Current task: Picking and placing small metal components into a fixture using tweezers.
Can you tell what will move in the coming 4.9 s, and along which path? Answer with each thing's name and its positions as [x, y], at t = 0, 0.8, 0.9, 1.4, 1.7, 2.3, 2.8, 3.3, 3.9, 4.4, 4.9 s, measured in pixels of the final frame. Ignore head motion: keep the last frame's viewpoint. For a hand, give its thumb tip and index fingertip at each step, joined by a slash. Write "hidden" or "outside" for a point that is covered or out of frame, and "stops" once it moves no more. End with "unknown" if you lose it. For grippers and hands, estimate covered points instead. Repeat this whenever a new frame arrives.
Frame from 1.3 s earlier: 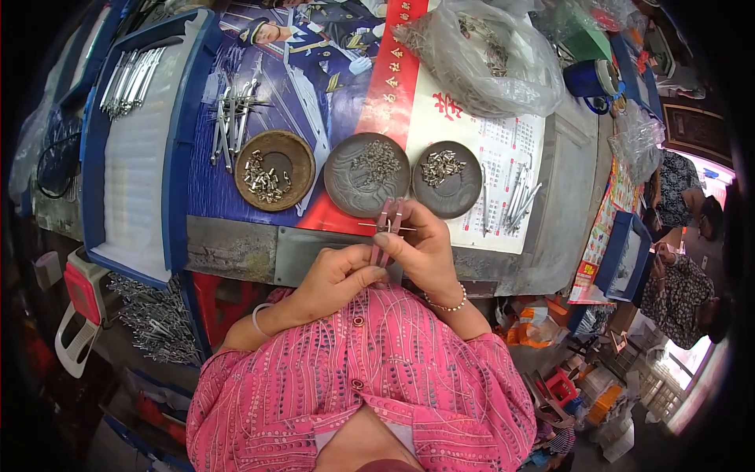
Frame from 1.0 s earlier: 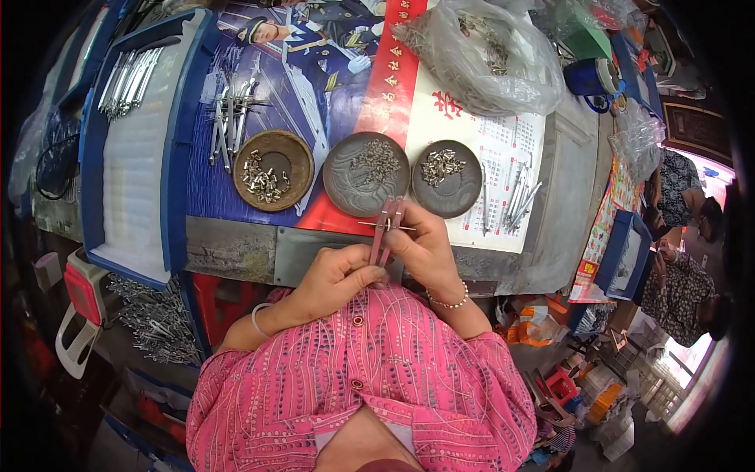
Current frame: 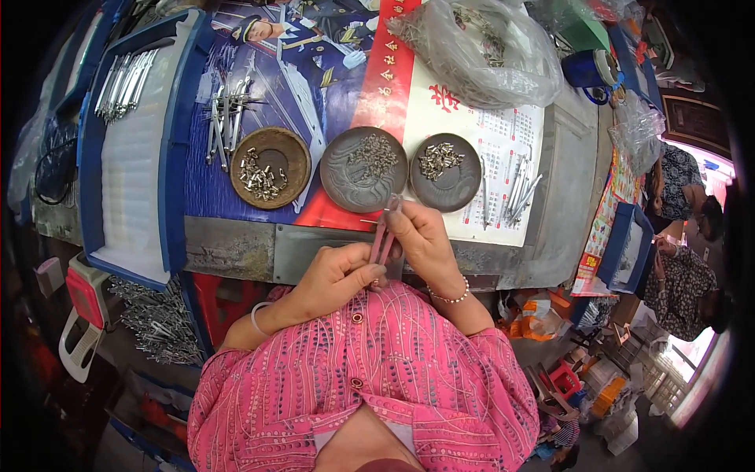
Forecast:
metal drafting compass with threaded cross rod: [385, 232] [384, 233] [382, 229] [384, 233] [384, 233] [375, 234] [374, 229] [379, 221] [372, 222] [367, 235] [356, 248]
left hand: [378, 269]/[384, 266] [374, 267]/[381, 264] [374, 266]/[383, 262] [375, 267]/[382, 264] [374, 269]/[381, 265] [371, 263]/[379, 261] [368, 244]/[369, 219] [369, 229]/[374, 212] [365, 232]/[370, 214] [358, 246]/[364, 228] [350, 259]/[352, 239]
right hand: [380, 232]/[384, 222] [378, 230]/[382, 229] [382, 221]/[384, 223] [380, 230]/[382, 227] [378, 231]/[376, 223] [376, 236]/[371, 226] [379, 239]/[370, 223] [382, 231]/[375, 213] [375, 232]/[371, 215] [370, 243]/[366, 224] [358, 254]/[355, 236]

